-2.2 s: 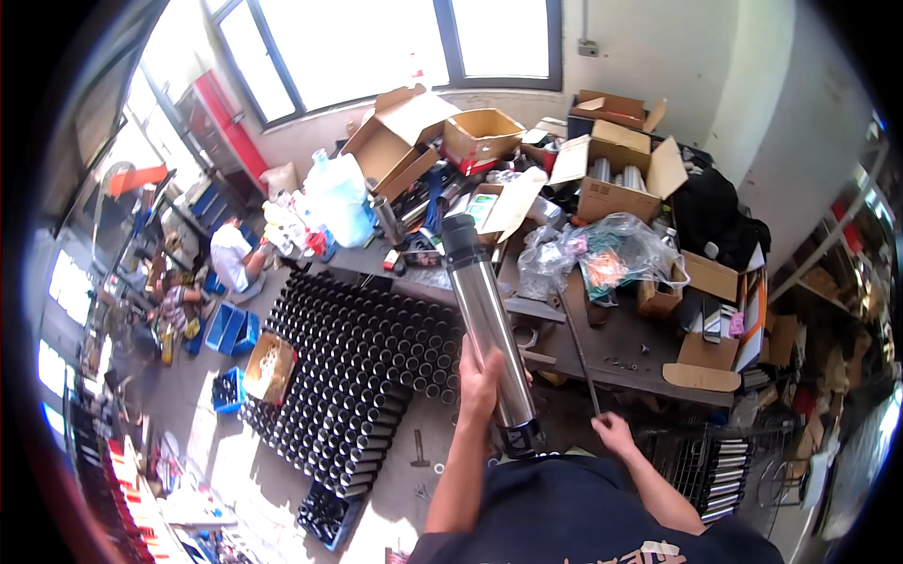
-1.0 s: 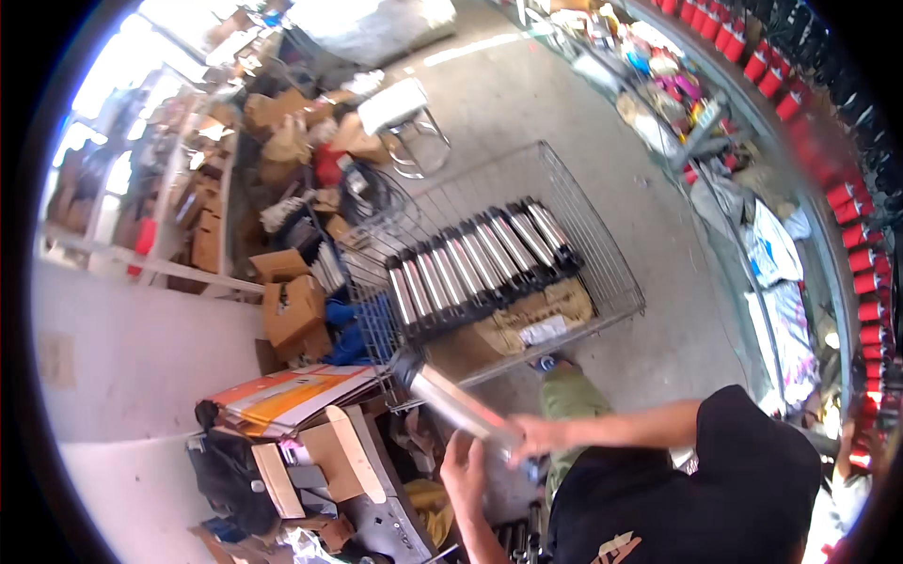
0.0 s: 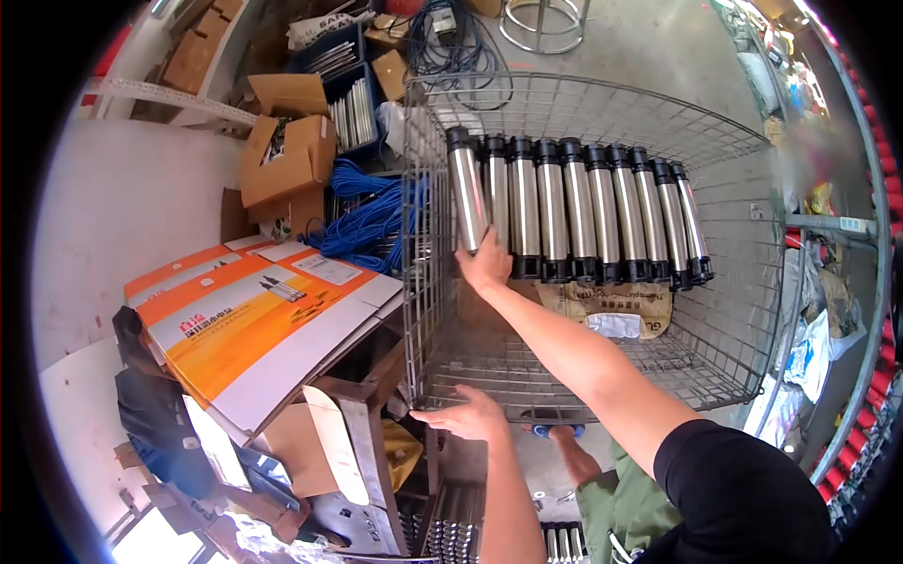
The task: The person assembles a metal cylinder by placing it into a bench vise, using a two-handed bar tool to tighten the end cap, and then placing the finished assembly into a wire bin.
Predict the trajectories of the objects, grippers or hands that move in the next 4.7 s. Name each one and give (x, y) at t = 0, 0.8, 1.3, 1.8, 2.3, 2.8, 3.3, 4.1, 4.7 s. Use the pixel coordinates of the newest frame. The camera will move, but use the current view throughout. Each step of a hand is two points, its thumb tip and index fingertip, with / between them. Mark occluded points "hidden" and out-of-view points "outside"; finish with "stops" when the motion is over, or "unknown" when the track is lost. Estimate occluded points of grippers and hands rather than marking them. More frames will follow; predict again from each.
steel cylinder with black end caps: (468, 197) (453, 196) (449, 205) (449, 205) (449, 205) (449, 205) hidden hidden hidden
steel cylinder with black end caps: hidden hidden hidden hidden hidden hidden (484, 510) outside outside
left hand: (459, 390)/(410, 415) (462, 400)/(409, 416) (448, 401)/(400, 422) (428, 400)/(383, 422) (437, 391)/(392, 416) (500, 422)/(467, 423) (491, 505)/(493, 514) outside outside
right hand: (461, 253)/(490, 235) (440, 234)/(468, 220) (656, 257)/(662, 270) (700, 265)/(680, 267) (686, 260)/(681, 265) (558, 372)/(562, 348) (426, 528)/(422, 514) (454, 539)/(474, 525) outside/(485, 561)

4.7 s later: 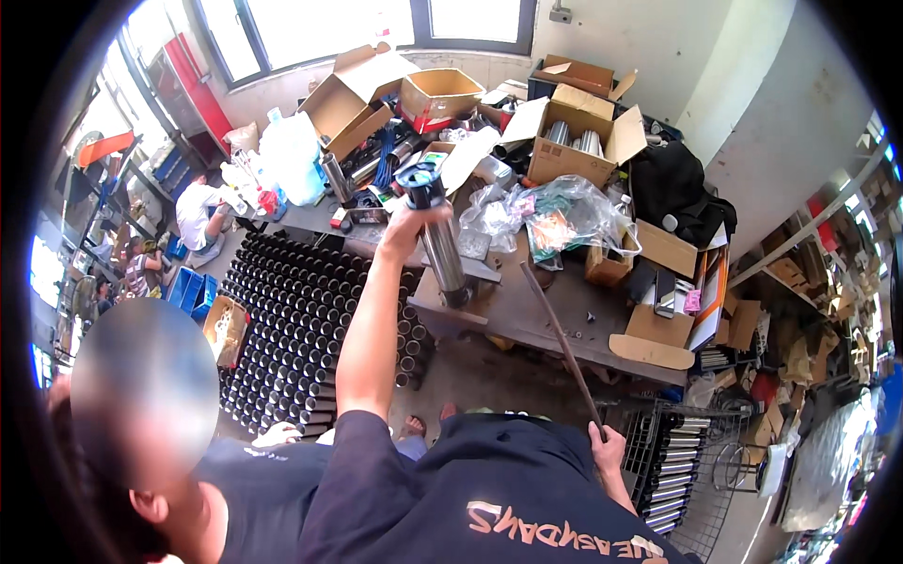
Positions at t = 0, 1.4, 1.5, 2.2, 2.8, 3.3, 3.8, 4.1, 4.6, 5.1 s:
steel cylinder with black end caps: (439, 243) (470, 246) (464, 242) (458, 248) (474, 249) (460, 254) (438, 240) (439, 246) (431, 246) (431, 246)
long dark metal bar: (567, 348) (359, 285) (363, 278) (469, 206) (519, 249) (491, 228) (450, 256) (402, 251) (393, 245) (419, 207)
left hand: (442, 217)/(439, 204) (498, 263)/(488, 220) (489, 268)/(484, 224) (486, 259)/(488, 225) (496, 253)/(477, 230) (483, 249)/(463, 226) (437, 269)/(446, 232) (422, 268)/(442, 238) (392, 328)/(378, 317) (388, 265)/(368, 275)
right hand: (592, 424)/(598, 439) (318, 348)/(283, 361) (314, 344)/(279, 359) (366, 142)/(364, 142) (506, 144)/(511, 153) (598, 275)/(621, 273) (473, 363)/(496, 386) (340, 352)/(341, 366) (446, 140)/(432, 128) (479, 133)/(486, 130)

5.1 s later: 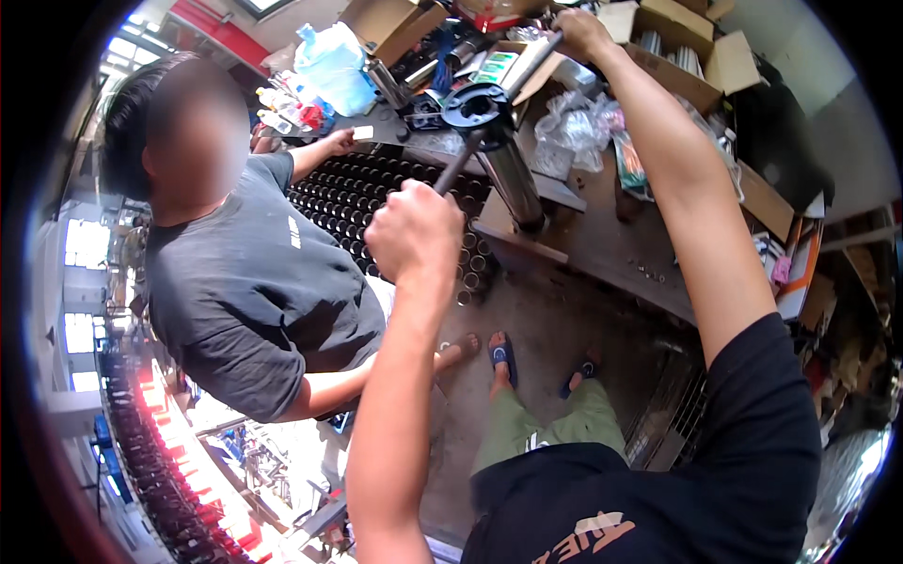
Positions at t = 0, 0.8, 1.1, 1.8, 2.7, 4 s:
steel cylinder with black end caps: (505, 166) (505, 166) (505, 166) (507, 176) (528, 282) (544, 235)
long dark metal bar: (487, 116) (523, 140) (532, 131) (590, 200) (722, 299) (655, 289)
left hand: (446, 192)/(419, 205) (425, 90)/(406, 91) (410, 83)/(393, 95) (511, 210)/(522, 192) (482, 254)/(521, 291) (483, 215)/(573, 233)
right hand: (560, 32)/(568, 29) (670, 206)/(685, 210) (662, 193)/(683, 198) (628, 244)/(622, 247) (636, 339)/(631, 351) (633, 365)/(637, 370)

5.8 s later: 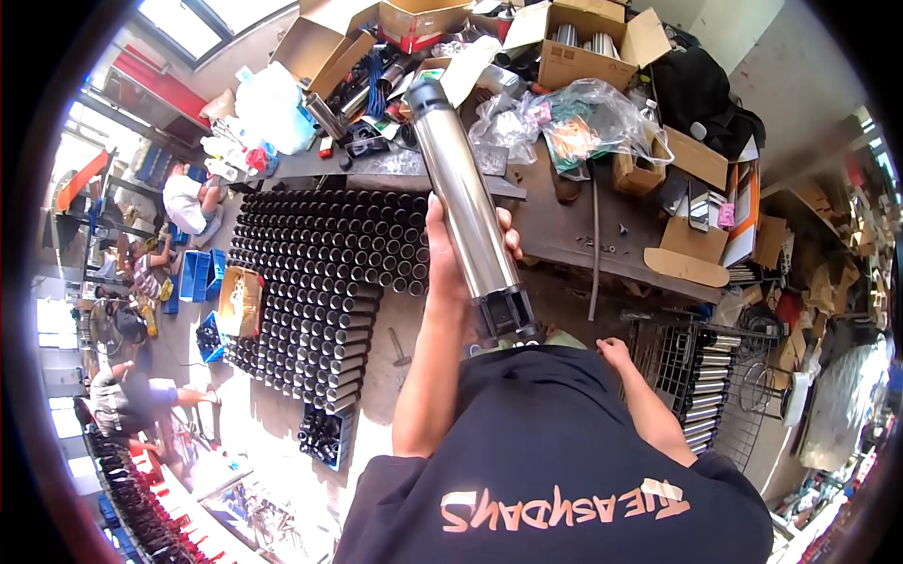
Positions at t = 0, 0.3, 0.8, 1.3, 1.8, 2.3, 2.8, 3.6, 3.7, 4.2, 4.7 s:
steel cylinder with black end caps: (467, 207) (464, 188) (581, 202) (609, 298) (732, 352) (740, 375) (749, 354) (705, 420) (694, 440) (712, 392) (721, 356)
left hand: (424, 198)/(495, 204) (428, 204)/(511, 214) (552, 278)/(517, 204) (549, 347)/(566, 284) (726, 356)/(730, 335) (744, 359)/(752, 370) (753, 326)/(752, 359) (695, 419)/(693, 401) (688, 421)/(688, 414) (659, 409)/(652, 414) (582, 413)/(576, 413)
right hand: (597, 341)/(600, 347) (597, 351)/(600, 354) (640, 186)/(630, 160) (662, 275)/(659, 248) (662, 430)/(663, 420) (701, 445)/(701, 439) (672, 425)/(674, 419) (682, 437)/(669, 430) (676, 445)/(664, 445) (698, 390)/(689, 395) (701, 352)/(702, 357)

